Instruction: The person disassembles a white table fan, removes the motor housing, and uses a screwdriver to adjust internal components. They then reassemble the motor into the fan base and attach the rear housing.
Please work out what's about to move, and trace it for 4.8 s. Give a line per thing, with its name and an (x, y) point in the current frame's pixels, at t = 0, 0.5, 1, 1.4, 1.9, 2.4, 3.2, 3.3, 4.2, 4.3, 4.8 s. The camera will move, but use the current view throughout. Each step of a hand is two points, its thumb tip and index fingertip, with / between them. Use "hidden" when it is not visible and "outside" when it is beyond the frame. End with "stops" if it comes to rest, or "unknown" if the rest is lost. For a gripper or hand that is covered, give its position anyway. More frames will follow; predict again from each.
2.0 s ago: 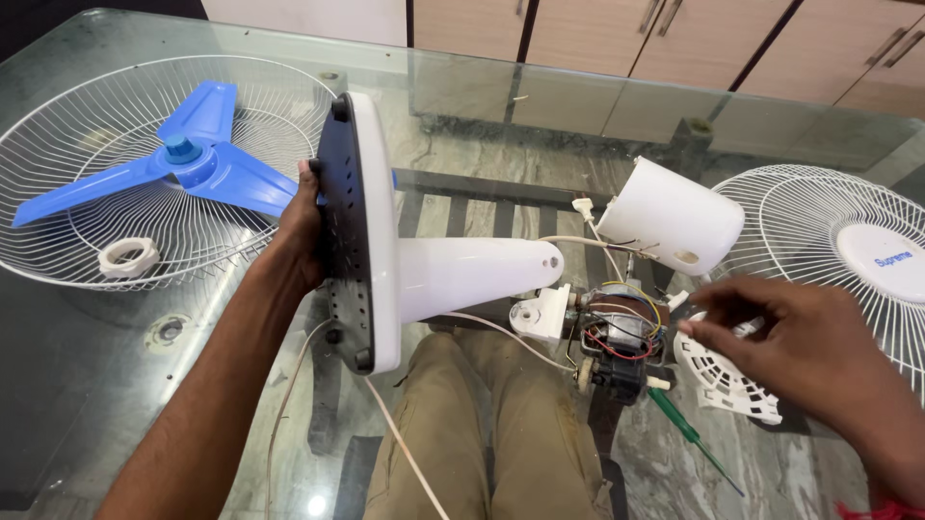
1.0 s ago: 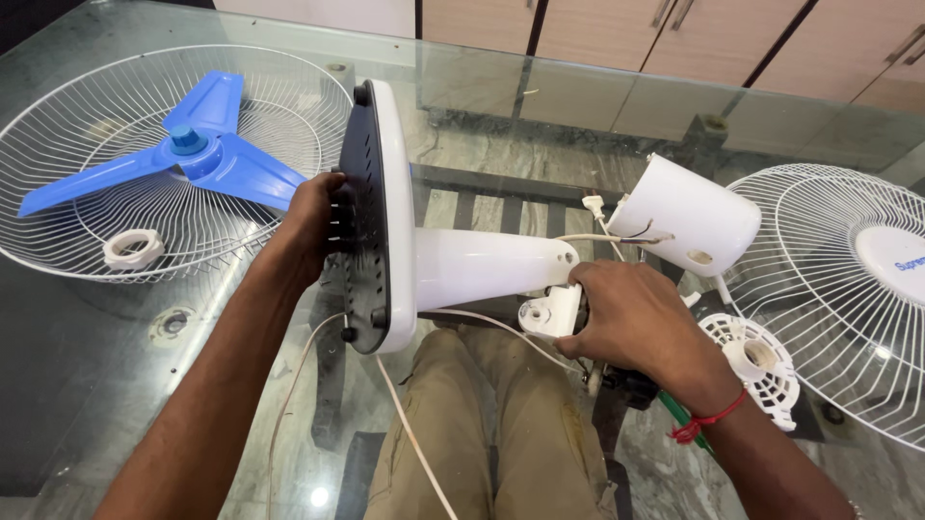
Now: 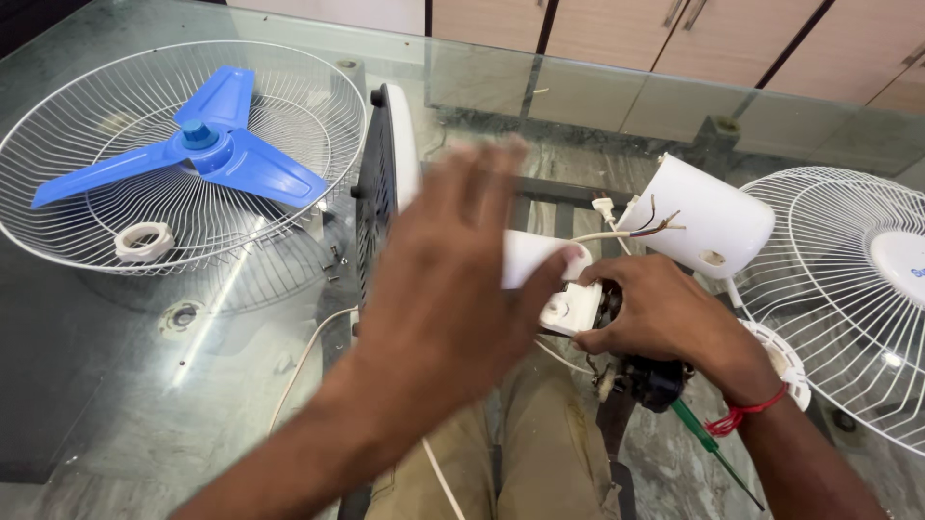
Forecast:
white fan base with neck: (397, 209) (417, 242) (377, 236) (370, 245) (370, 245) (366, 247) (373, 247) (374, 248) (370, 266) (370, 269) (362, 270)
fan motor with white bracket: (630, 335) (648, 348) (685, 360) (687, 360) (684, 362) (681, 364) (685, 365) stops
left hand: (553, 271)/(495, 166) (526, 299)/(533, 215) (484, 280)/(506, 223) (476, 313)/(501, 250) (479, 331)/(505, 263) (486, 335)/(496, 281) (515, 364)/(530, 266) (529, 365)/(526, 278) (517, 376)/(514, 297) (513, 373)/(513, 298) (512, 376)/(506, 297)
right hand: (578, 347)/(589, 287) (593, 355)/(605, 298) (651, 342)/(674, 287) (641, 356)/(642, 280) (622, 365)/(625, 288) (616, 357)/(612, 289) (624, 357)/(623, 288) (622, 358)/(617, 289) (605, 381)/(586, 305) stops

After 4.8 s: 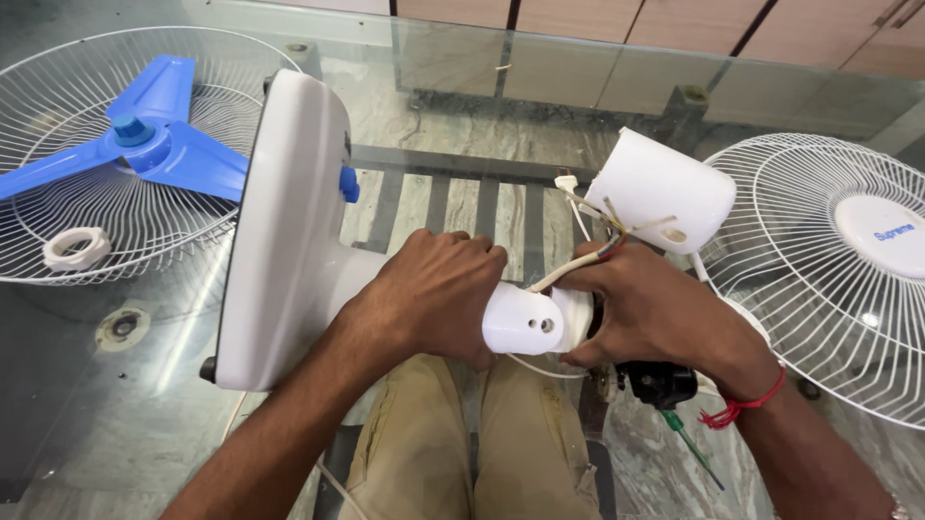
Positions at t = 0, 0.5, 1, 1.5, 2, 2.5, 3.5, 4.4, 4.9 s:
fan motor with white bracket: (646, 350) (639, 346) (640, 344) (625, 332) stops
white wing knob bolt: hidden hidden hidden (665, 274) (691, 259) (676, 259) (555, 355) (539, 332) (529, 343)
left hand: (479, 362)/(470, 281) (470, 365)/(474, 288) (467, 374)/(475, 293) (464, 375)/(469, 294) (466, 373)/(464, 298) (464, 375)/(462, 300) (467, 380)/(463, 300) (465, 372)/(461, 300) (473, 374)/(463, 298)
right hand: (573, 360)/(545, 289) (561, 360)/(532, 296) (555, 363)/(536, 296) (637, 302)/(631, 255) (681, 287)/(666, 262) (684, 276)/(679, 252) (565, 374)/(537, 352) (540, 360)/(522, 326) (527, 382)/(510, 338)

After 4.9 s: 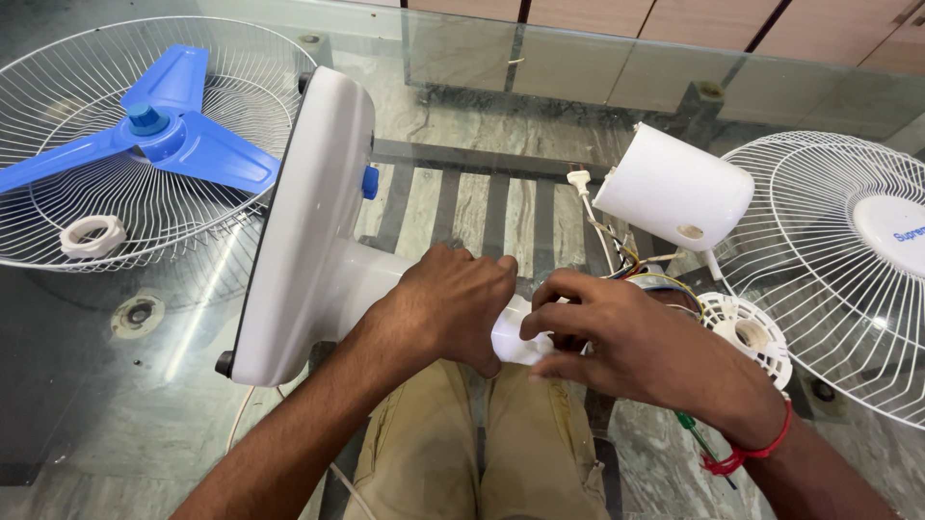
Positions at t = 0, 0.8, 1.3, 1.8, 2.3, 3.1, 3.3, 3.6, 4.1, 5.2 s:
right hand: (538, 383)/(521, 338) (544, 375)/(566, 341) (550, 359)/(558, 338) (553, 381)/(575, 339) (544, 373)/(546, 332) (564, 366)/(535, 333) (543, 361)/(565, 337) (535, 365)/(570, 351) (556, 368)/(532, 329) (533, 362)/(564, 339)

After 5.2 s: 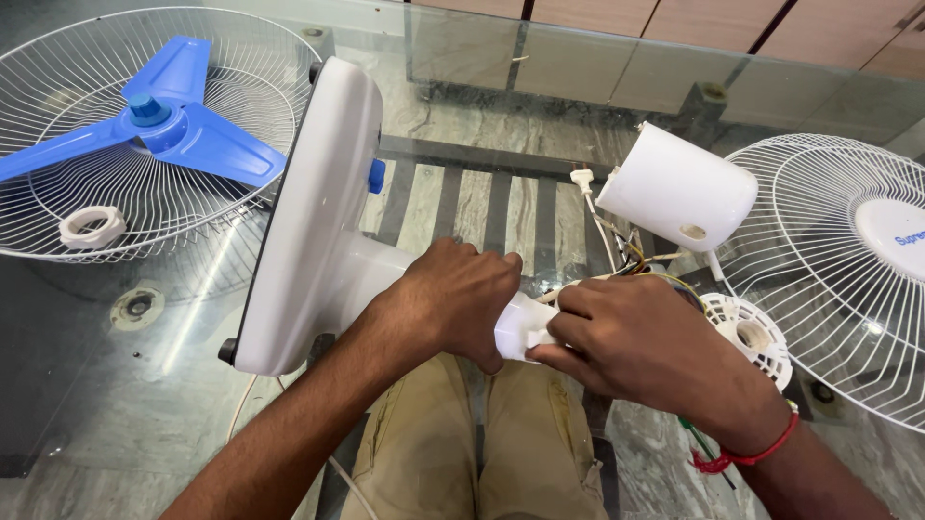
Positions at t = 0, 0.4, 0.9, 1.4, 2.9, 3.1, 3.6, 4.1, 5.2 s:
right hand: (536, 359)/(567, 336) (592, 361)/(526, 326) (589, 365)/(526, 324) (545, 367)/(576, 331) (540, 363)/(576, 346) (561, 371)/(560, 339) (540, 359)/(576, 341) (558, 369)/(544, 322) (549, 380)/(560, 352)

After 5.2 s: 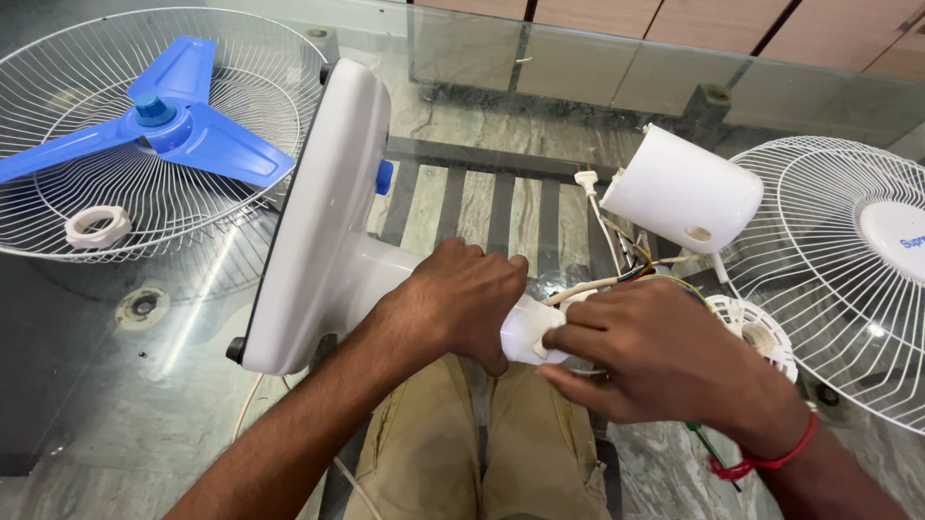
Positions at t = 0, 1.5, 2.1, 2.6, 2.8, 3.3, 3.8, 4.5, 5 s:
white fan base with neck: (343, 248) (341, 247) (338, 247) (333, 248) (334, 247) (331, 248) stops
right hand: (552, 379)/(564, 351) (550, 354)/(584, 341) (553, 347)/(572, 317) (554, 354)/(564, 310) (546, 352)/(576, 316) (531, 338)/(575, 334) (573, 353)/(539, 317) (549, 364)/(544, 313) (540, 364)/(559, 312)

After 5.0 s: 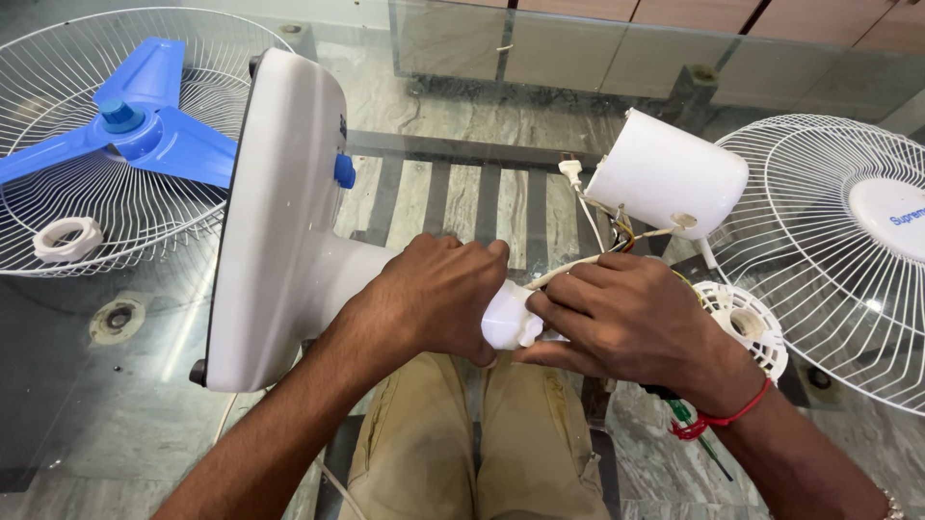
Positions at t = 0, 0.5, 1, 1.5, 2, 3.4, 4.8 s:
metal screw: hidden hidden hidden hidden hidden (724, 254) (560, 327)
left hand: (476, 364)/(465, 283) (479, 366)/(468, 282) (477, 363)/(474, 280) (484, 364)/(487, 279) (482, 367)/(482, 285) (494, 379)/(489, 287) (474, 361)/(481, 285)
right hand: (525, 359)/(543, 306) (533, 372)/(555, 305) (660, 219)/(649, 199) (642, 258)/(623, 236) (643, 268)/(623, 247) (731, 255)/(723, 240) (590, 344)/(567, 335)

